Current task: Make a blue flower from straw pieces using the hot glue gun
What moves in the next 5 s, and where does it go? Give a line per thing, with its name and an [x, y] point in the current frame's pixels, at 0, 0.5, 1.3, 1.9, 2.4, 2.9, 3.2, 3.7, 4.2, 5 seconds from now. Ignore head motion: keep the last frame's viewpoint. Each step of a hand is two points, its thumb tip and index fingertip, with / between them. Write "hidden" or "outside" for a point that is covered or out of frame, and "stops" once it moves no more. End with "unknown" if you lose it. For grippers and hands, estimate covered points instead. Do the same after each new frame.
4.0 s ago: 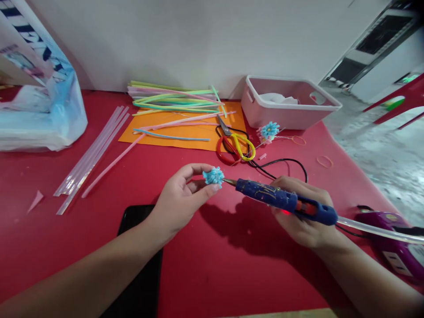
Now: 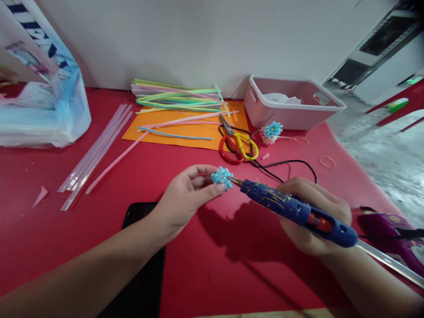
dark blue hot glue gun: [298, 211] [303, 211] [301, 209] [298, 215] [297, 211] [295, 216] [291, 215] [296, 211] [294, 214] [295, 214]
right hand: [285, 210]/[280, 206] [287, 210]/[286, 210] [284, 207]/[281, 202] [281, 211]/[274, 202] [279, 209]/[275, 197] [276, 214]/[272, 201] [274, 216]/[271, 201] [279, 211]/[274, 197] stops

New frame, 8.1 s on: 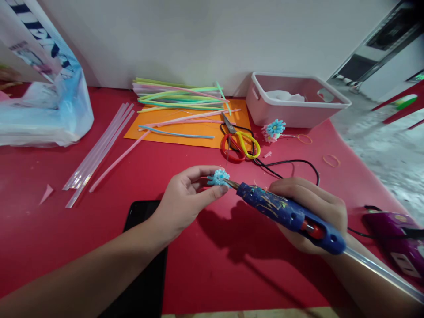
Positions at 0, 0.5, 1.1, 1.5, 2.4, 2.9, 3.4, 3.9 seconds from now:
blue straw flower on a thin stem: [219, 178] [221, 179] [223, 179] [223, 178] [226, 179] stops
dark blue hot glue gun: [291, 216] [294, 212] [296, 214] [300, 215] [301, 215] [301, 216] [304, 216] [297, 212]
left hand: [230, 186]/[221, 171] [231, 187]/[223, 171] [232, 189]/[225, 171] [231, 188]/[223, 170] [232, 190]/[226, 172] [233, 189]/[223, 173] [234, 189]/[228, 176] [232, 189]/[225, 174]

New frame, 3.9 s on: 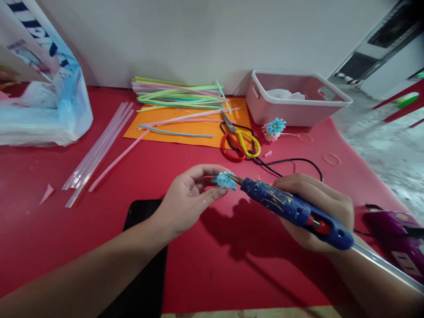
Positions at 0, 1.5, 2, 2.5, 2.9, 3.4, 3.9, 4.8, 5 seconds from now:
blue straw flower on a thin stem: [225, 181] [222, 179] [220, 173] [216, 167] [217, 171] [216, 184] [243, 142] [232, 208] [230, 207]
dark blue hot glue gun: [297, 211] [298, 217] [298, 218] [269, 172] [283, 182] [311, 194] stops
left hand: [232, 188]/[225, 173] [233, 189]/[226, 172] [231, 179]/[226, 169] [215, 171]/[214, 165] [219, 175]/[215, 170] [222, 190]/[220, 182] [200, 167]/[196, 162] [230, 225]/[236, 203] [226, 222]/[231, 201]
right hand: [281, 210]/[275, 196] [280, 212]/[273, 199] [279, 213]/[272, 199] [286, 185]/[274, 165] [303, 196]/[292, 176] [259, 197]/[242, 179] [248, 175]/[244, 173] [253, 208]/[232, 212] [252, 209]/[233, 215]

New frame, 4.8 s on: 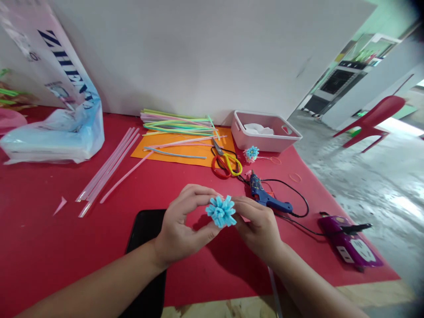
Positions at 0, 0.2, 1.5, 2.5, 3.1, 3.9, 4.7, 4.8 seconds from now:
blue straw flower on a thin stem: [221, 211] [220, 210] [203, 200] [200, 203] [217, 186] [222, 209] [219, 216] [220, 217]
long blue straw strip: [175, 155] [175, 155] [175, 155] [188, 145] [249, 165] [256, 184] stops
left hand: [219, 222]/[223, 204] [217, 220]/[220, 202] [213, 215]/[219, 221] [202, 188]/[200, 191] [209, 176]/[207, 178] [219, 195]/[215, 199] [220, 201]/[215, 204] [223, 204]/[217, 205]
right hand: [236, 213]/[221, 215] [235, 213]/[222, 217] [221, 225]/[225, 231] [182, 141]/[178, 138] [253, 172]/[241, 165] [234, 189]/[229, 190] [238, 193]/[234, 196] [239, 193]/[233, 194]

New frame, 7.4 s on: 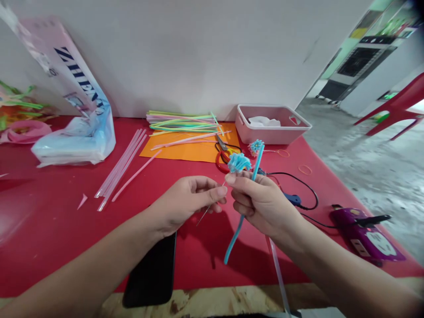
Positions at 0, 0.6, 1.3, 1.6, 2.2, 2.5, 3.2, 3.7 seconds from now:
blue straw flower on a thin stem: [238, 163] [217, 144] [223, 141] [216, 156] [218, 168] [219, 168] [219, 171] [219, 176]
long blue straw strip: [244, 210] [252, 191] [263, 181] [267, 188] [315, 188] [325, 183] [310, 200] [235, 201]
left hand: [229, 186]/[221, 195] [216, 167]/[213, 173] [227, 170]/[218, 178] [221, 181]/[215, 187] [222, 192]/[217, 201] [219, 190]/[215, 200] [215, 187]/[213, 191] [216, 189]/[212, 194]
right hand: [225, 177]/[241, 185] [235, 165]/[227, 174] [235, 170]/[234, 173] [232, 185]/[236, 180] [281, 170]/[276, 177] [299, 160]/[314, 191] [262, 187]/[281, 211] [235, 201]/[238, 210]

